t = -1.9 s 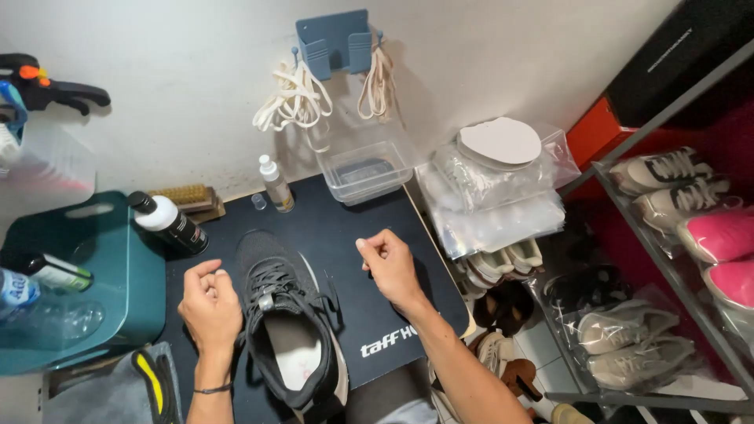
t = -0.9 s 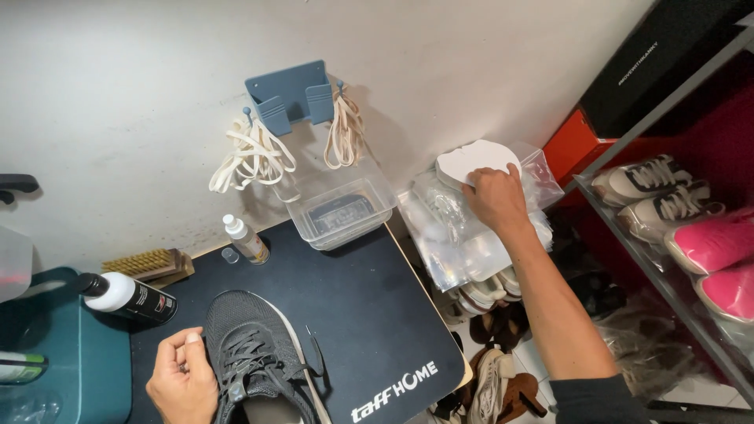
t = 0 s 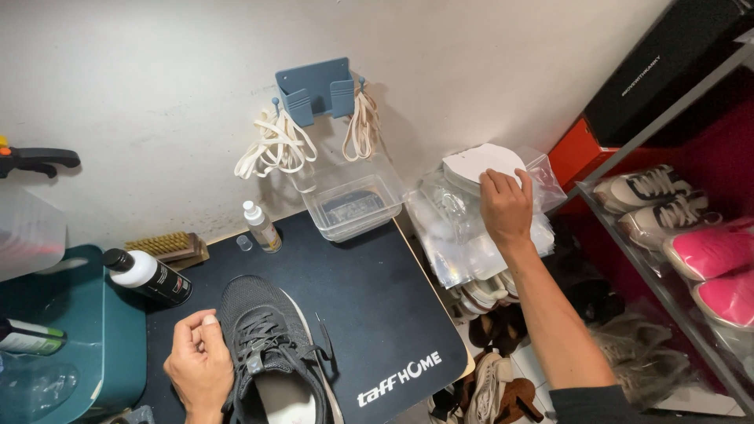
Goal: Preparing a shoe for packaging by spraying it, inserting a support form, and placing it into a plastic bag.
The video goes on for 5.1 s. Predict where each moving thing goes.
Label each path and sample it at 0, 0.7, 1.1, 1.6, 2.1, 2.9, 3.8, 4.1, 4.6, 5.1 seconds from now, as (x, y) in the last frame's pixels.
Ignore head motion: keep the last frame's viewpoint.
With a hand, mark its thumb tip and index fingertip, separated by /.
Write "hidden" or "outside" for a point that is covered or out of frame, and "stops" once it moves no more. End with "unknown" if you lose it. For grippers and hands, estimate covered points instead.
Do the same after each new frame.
white cardboard shoe support form: (484, 164) (335, 243) (281, 247) (284, 259) (268, 257) (256, 259) (263, 239) (268, 238) (276, 240) (282, 240)
left hand: (207, 321)/(213, 318) (203, 317)/(204, 300) (211, 284)/(214, 288) (195, 298)/(208, 291) (180, 298)/(190, 291) (176, 249)/(177, 237) (181, 221)/(199, 214) (187, 214)/(207, 210) (200, 217)/(207, 200) (204, 218)/(208, 199)
right hand: (489, 178)/(484, 179) (369, 239)/(367, 238) (303, 248)/(303, 245) (312, 260)/(318, 252) (285, 271)/(276, 220) (240, 252)/(230, 194) (234, 198)/(236, 194) (237, 196)/(241, 198) (242, 192)/(241, 196) (244, 193)/(246, 194)

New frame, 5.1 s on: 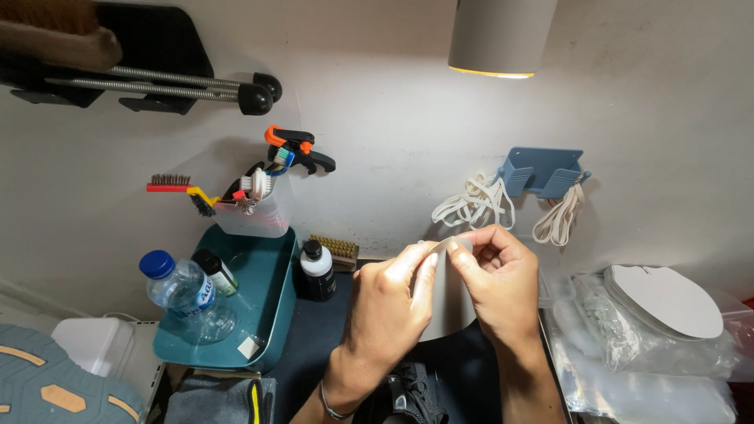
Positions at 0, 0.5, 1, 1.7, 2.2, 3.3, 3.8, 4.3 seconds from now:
left hand: (432, 260)/(436, 243) (428, 263)/(432, 267) (428, 261)/(427, 270) (433, 264)/(409, 290) (432, 264)/(407, 288) (434, 266)/(452, 232) (436, 272)/(458, 239) (428, 264)/(441, 237)
right hand: (454, 245)/(457, 247) (449, 252)/(453, 249) (443, 263)/(453, 260) (448, 260)/(468, 275) (448, 259)/(464, 275) (460, 244)/(459, 242) (464, 252)/(464, 257) (447, 260)/(449, 261)

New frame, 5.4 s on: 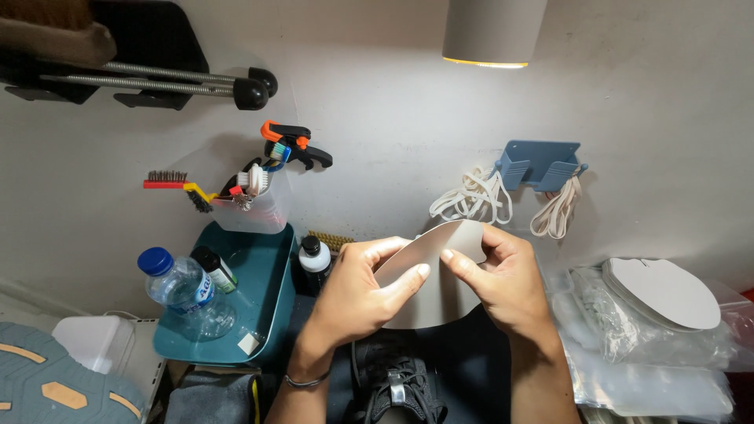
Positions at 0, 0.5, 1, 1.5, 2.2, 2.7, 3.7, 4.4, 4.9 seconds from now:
white cardboard shoe support form: (432, 274) (434, 266) (433, 263) (433, 261) (422, 258) (409, 286) (420, 288) (419, 283) (411, 275)
left hand: (429, 263)/(438, 263) (416, 251)/(420, 272) (416, 256)/(435, 241) (412, 253)/(436, 236) (415, 250)/(421, 270) (395, 278)/(413, 275) (400, 300)/(413, 297) (406, 296)/(407, 308) (398, 288)/(402, 292)
right hand: (442, 252)/(445, 244) (440, 244)/(446, 234) (444, 238)/(447, 238) (436, 239)/(444, 230) (423, 234)/(432, 235) (419, 272)/(419, 270) (434, 284)/(436, 278) (427, 283)/(439, 279) (416, 292)/(427, 281)

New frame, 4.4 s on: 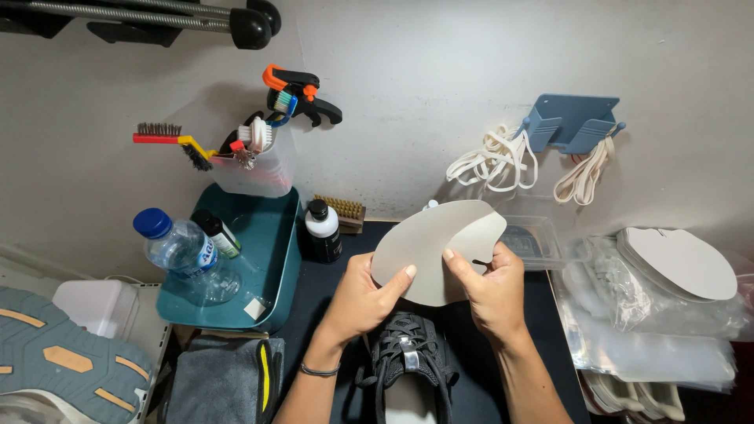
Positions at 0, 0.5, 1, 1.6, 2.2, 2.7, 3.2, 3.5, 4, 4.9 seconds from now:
white cardboard shoe support form: (434, 252) (425, 243) (426, 244) (432, 245) (424, 239) (433, 229) (433, 225) (422, 220) (435, 219) (441, 226)
left hand: (420, 265)/(421, 278) (412, 256)/(416, 261) (424, 265)/(418, 260) (423, 269)/(418, 264) (415, 263)/(409, 263) (416, 270)/(413, 266) (416, 266)/(407, 280) (407, 262)/(406, 267) (421, 272)/(415, 266) (417, 274)/(413, 285)
right hand: (441, 252)/(453, 248) (429, 261)/(441, 250) (429, 265)/(439, 256) (431, 263)/(440, 256) (424, 268)/(432, 260) (434, 268)/(442, 259) (429, 270)/(438, 258) (427, 274)/(435, 265) (424, 277)/(438, 264) (429, 265)/(439, 264)

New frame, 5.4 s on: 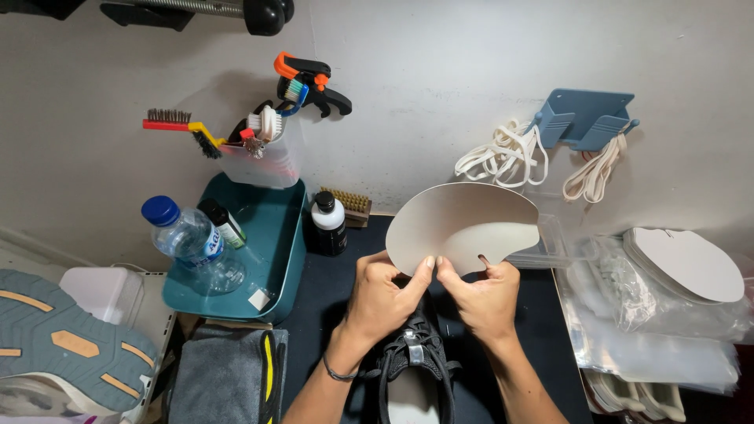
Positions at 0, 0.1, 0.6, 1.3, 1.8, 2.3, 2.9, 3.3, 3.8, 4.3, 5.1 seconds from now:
white cardboard shoe support form: (455, 228) (455, 231) (453, 231) (455, 236) (457, 238) (450, 241) (455, 249) (419, 275) (406, 264) (408, 264) (400, 261)
left hand: (432, 260)/(428, 281) (432, 259)/(425, 280) (436, 261)/(433, 270) (438, 262)/(427, 276) (440, 260)/(432, 277) (433, 260)/(425, 272) (443, 262)/(434, 269) (368, 272)/(384, 210) (364, 277)/(371, 194) (397, 297)/(388, 193) (378, 260)/(388, 194)
right hand: (442, 267)/(448, 268) (441, 264)/(449, 266) (440, 261)/(447, 258) (442, 261)/(453, 254) (444, 261)/(453, 255) (436, 263)/(449, 254) (450, 260)/(464, 256) (429, 279)/(444, 261) (464, 357)/(459, 229) (442, 320)/(445, 260) (484, 289)/(456, 244)

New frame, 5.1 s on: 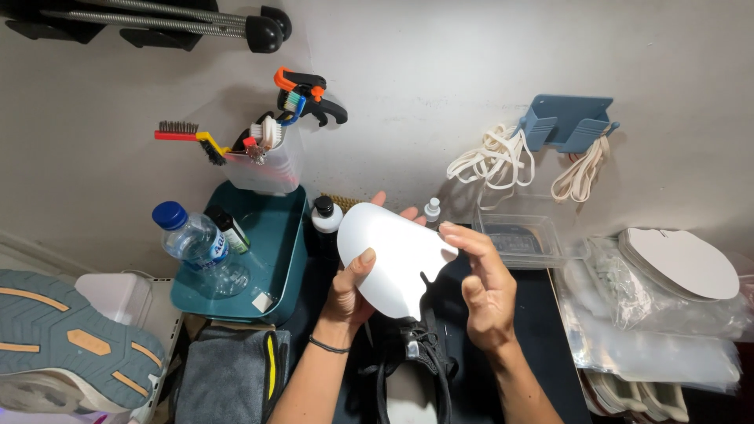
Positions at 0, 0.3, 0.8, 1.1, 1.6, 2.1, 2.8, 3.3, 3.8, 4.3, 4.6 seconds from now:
white cardboard shoe support form: (394, 258) (393, 269) (395, 273) (393, 273) (399, 275) (401, 279) (399, 260) (413, 265) (438, 293) (436, 336) (490, 337)
left hand: (372, 256)/(382, 196) (372, 266)/(383, 199) (373, 263)/(401, 210) (379, 261)/(403, 211) (401, 259)/(425, 221) (398, 260)/(428, 233) (380, 251)/(407, 222) (389, 268)/(411, 235) (424, 292)/(424, 242) (413, 341)/(418, 274) (420, 400)/(417, 329)
right hand: (472, 281)/(447, 241) (426, 272)/(434, 239) (436, 270)/(440, 250) (441, 261)/(447, 252) (434, 272)/(440, 256) (431, 275)/(436, 249) (459, 283)/(438, 228) (432, 304)/(452, 242) (438, 335)/(472, 257) (433, 374)/(463, 307) (483, 374)/(523, 317)

